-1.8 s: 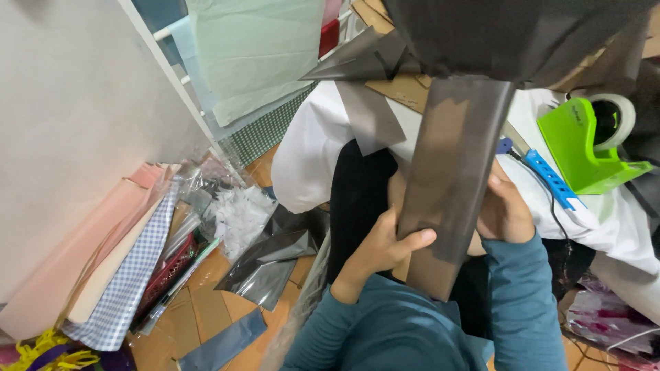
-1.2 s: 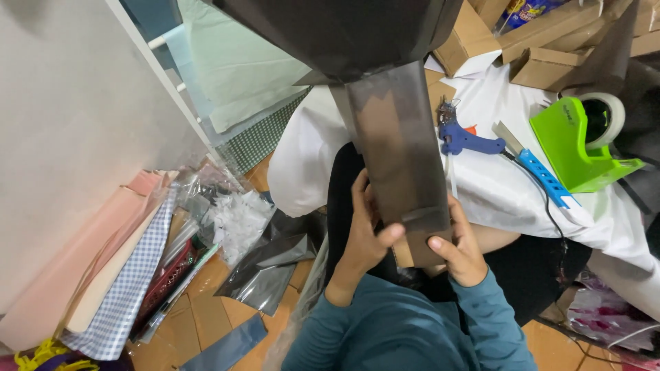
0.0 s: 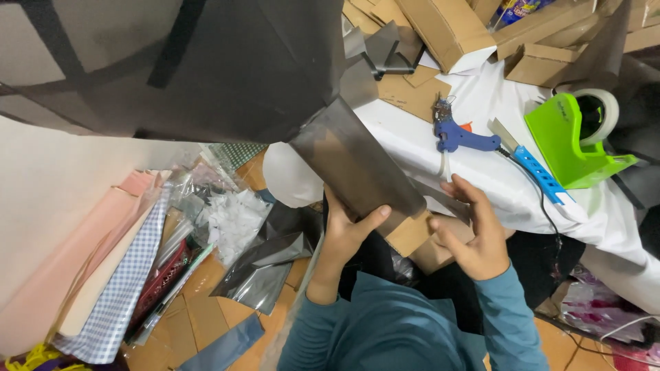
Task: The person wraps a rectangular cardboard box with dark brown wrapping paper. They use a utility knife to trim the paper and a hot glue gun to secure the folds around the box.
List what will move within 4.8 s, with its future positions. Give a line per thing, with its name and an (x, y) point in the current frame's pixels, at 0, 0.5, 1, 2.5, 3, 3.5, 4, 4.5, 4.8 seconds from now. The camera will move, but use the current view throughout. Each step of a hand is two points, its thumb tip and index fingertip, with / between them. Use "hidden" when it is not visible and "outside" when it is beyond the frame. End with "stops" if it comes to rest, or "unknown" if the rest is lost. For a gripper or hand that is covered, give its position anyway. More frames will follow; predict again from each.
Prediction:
cardboard box wrapped in dark paper with flared top: (332, 142) (324, 138) (316, 142) (313, 145) (312, 144) (310, 144) (307, 142) (313, 141) (313, 142)
blue hot glue gun: (456, 134) (456, 130) (493, 116) (475, 146) (484, 157) (496, 146) (481, 131) (488, 137) (488, 137)
left hand: (395, 212)/(340, 160) (384, 201)/(338, 158) (369, 195)/(330, 164) (368, 194)/(326, 164) (366, 192)/(327, 164) (357, 188)/(329, 163) (354, 188)/(326, 161) (365, 201)/(330, 162) (363, 205)/(333, 165)
right hand: (430, 224)/(454, 177) (468, 143)/(461, 119) (495, 139)/(497, 118) (474, 166)/(479, 172) (488, 174)/(493, 174) (498, 166)/(506, 151) (503, 150)/(499, 126) (450, 210)/(439, 206) (415, 169)/(412, 187)

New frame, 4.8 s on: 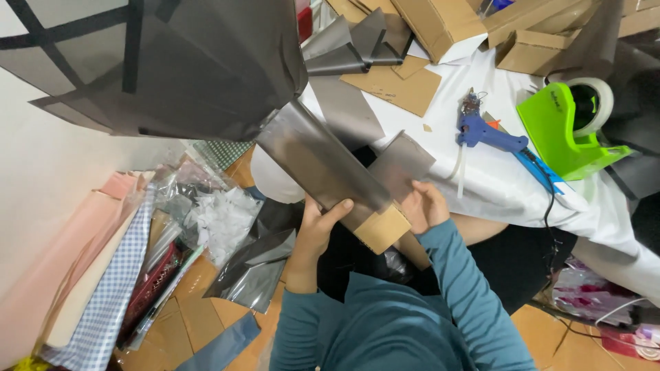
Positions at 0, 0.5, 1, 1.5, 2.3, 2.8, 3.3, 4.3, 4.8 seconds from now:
left hand: (352, 207)/(319, 166) (343, 204)/(318, 165) (347, 212)/(323, 171) (345, 207)/(337, 178) (355, 212)/(345, 178) (354, 214)/(339, 174) (366, 227)/(352, 185) (351, 209)/(338, 177) (351, 212)/(332, 172)
right hand: (405, 167)/(403, 187) (405, 195)/(404, 166) (415, 230)/(400, 195) (413, 271)/(403, 211) (416, 274)/(390, 209) (371, 296)/(378, 213) (362, 300)/(367, 221) (386, 311)/(385, 250) (357, 295)/(358, 226)

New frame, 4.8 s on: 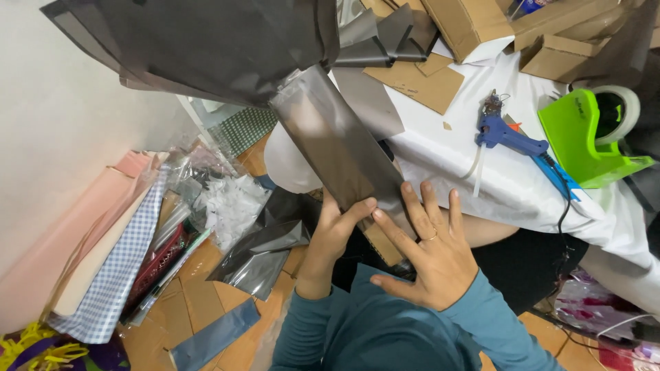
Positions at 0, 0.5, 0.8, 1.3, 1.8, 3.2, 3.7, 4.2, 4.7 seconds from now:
cardboard box wrapped in dark paper with flared top: (318, 115) (287, 115) (307, 115) (311, 120) (287, 124) (284, 130) (312, 134) (313, 131) (287, 128)
small translucent dark paper sheet: (370, 103) (370, 103) (370, 103) (370, 103) hidden (364, 141) (380, 146) (350, 135) (350, 135)
left hand: (373, 197)/(355, 158) (345, 181)/(315, 147) (378, 205)/(328, 151) (341, 184)/(302, 154) (308, 182)/(279, 156) (301, 199)/(277, 147) (319, 209)/(289, 141) (321, 199)/(313, 153) (311, 193)/(290, 153)
right hand: (370, 281)/(378, 212) (406, 242)/(406, 225) (358, 229)/(398, 156) (349, 237)/(385, 173) (508, 152)/(508, 119) (398, 153)/(387, 149) (404, 156)/(395, 153) (478, 129)/(467, 122) (508, 142)/(518, 123)

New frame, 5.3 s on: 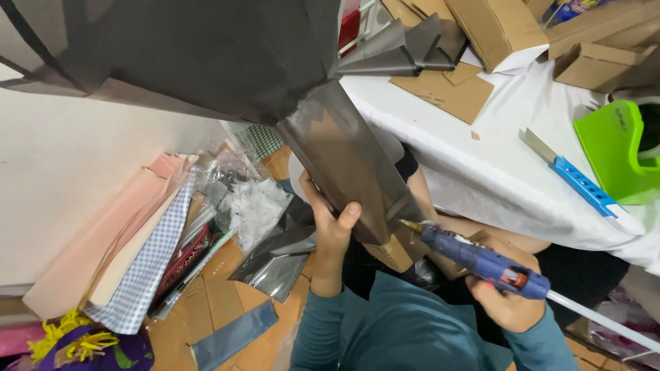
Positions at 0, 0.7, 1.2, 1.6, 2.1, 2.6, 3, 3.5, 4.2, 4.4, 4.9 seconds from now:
cardboard box wrapped in dark paper with flared top: (325, 136) (318, 133) (313, 132) (307, 131) (299, 132) (291, 132) (304, 134) (336, 139) (322, 144) (304, 161) (318, 190)
blue hot glue gun: (483, 262) (472, 258) (466, 261) (471, 271) (478, 281) (467, 284) (524, 137) (496, 128) (521, 133) stops
small translucent dark paper sheet: (388, 146) (388, 146) (388, 146) (388, 146) (388, 146) (388, 146) (388, 146) (388, 146) (551, 196) (524, 236) (461, 249)
left hand: (356, 200)/(322, 160) (351, 199)/(314, 160) (346, 198)/(311, 159) (342, 196)/(308, 161) (336, 193)/(299, 160) (330, 192)/(294, 159) (334, 197)/(298, 156) (346, 211)/(332, 158) (358, 201)/(327, 165) (362, 190)/(332, 164) (391, 203)/(373, 178)
right hand: (465, 271)/(473, 277) (459, 263)/(463, 273) (459, 269)/(470, 281) (462, 281)/(471, 292) (471, 296)/(474, 301) (468, 292)/(463, 285) (522, 159)/(538, 134) (494, 135)/(494, 115) (562, 191)/(583, 170) (541, 225)/(550, 206) (463, 225)/(462, 224)

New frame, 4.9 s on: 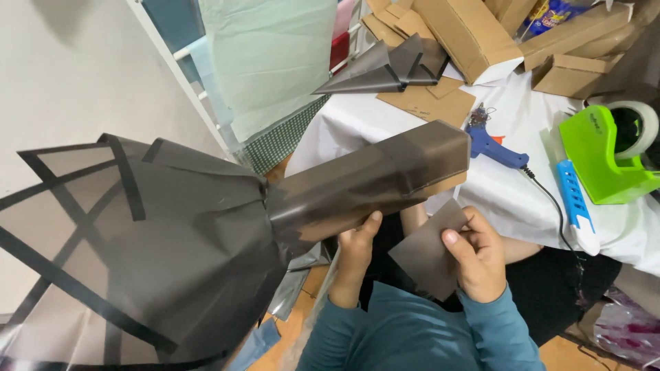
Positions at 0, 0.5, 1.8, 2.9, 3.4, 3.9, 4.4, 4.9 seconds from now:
small translucent dark paper sheet: (431, 250) (438, 215) (454, 204) (452, 194) (440, 193) (439, 189) (437, 191) (420, 202)
right hand: (448, 231)/(447, 230) (452, 213)/(452, 213) (454, 191)/(460, 201) (424, 223)/(427, 189) (406, 228)/(419, 186) (404, 229)/(411, 187) (403, 230)/(411, 191) (420, 228)/(422, 194)

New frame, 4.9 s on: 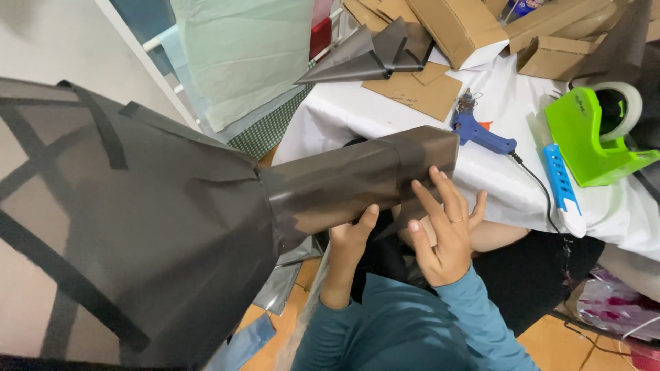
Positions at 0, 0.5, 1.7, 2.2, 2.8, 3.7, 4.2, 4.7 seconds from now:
cardboard box wrapped in dark paper with flared top: (307, 198) (313, 197) (401, 140) (552, 128) (529, 169) (509, 178) (447, 170) (390, 125)
small translucent dark paper sheet: (415, 206) (413, 208) (416, 266) (440, 301) (412, 290) (410, 310) (410, 299) (422, 243)
left hand: (376, 210)/(360, 183) (381, 209)/(361, 182) (397, 225)/(375, 179) (403, 266)/(394, 261) (407, 244)/(401, 248) (411, 265)/(414, 217) (405, 273)/(410, 196) (403, 227)/(366, 179)
right hand: (411, 222)/(412, 186) (395, 227)/(402, 193) (413, 154)/(422, 99) (592, 176)/(559, 124) (563, 217)/(543, 175) (545, 215)/(519, 182) (577, 198)/(496, 158) (410, 267)/(453, 204)

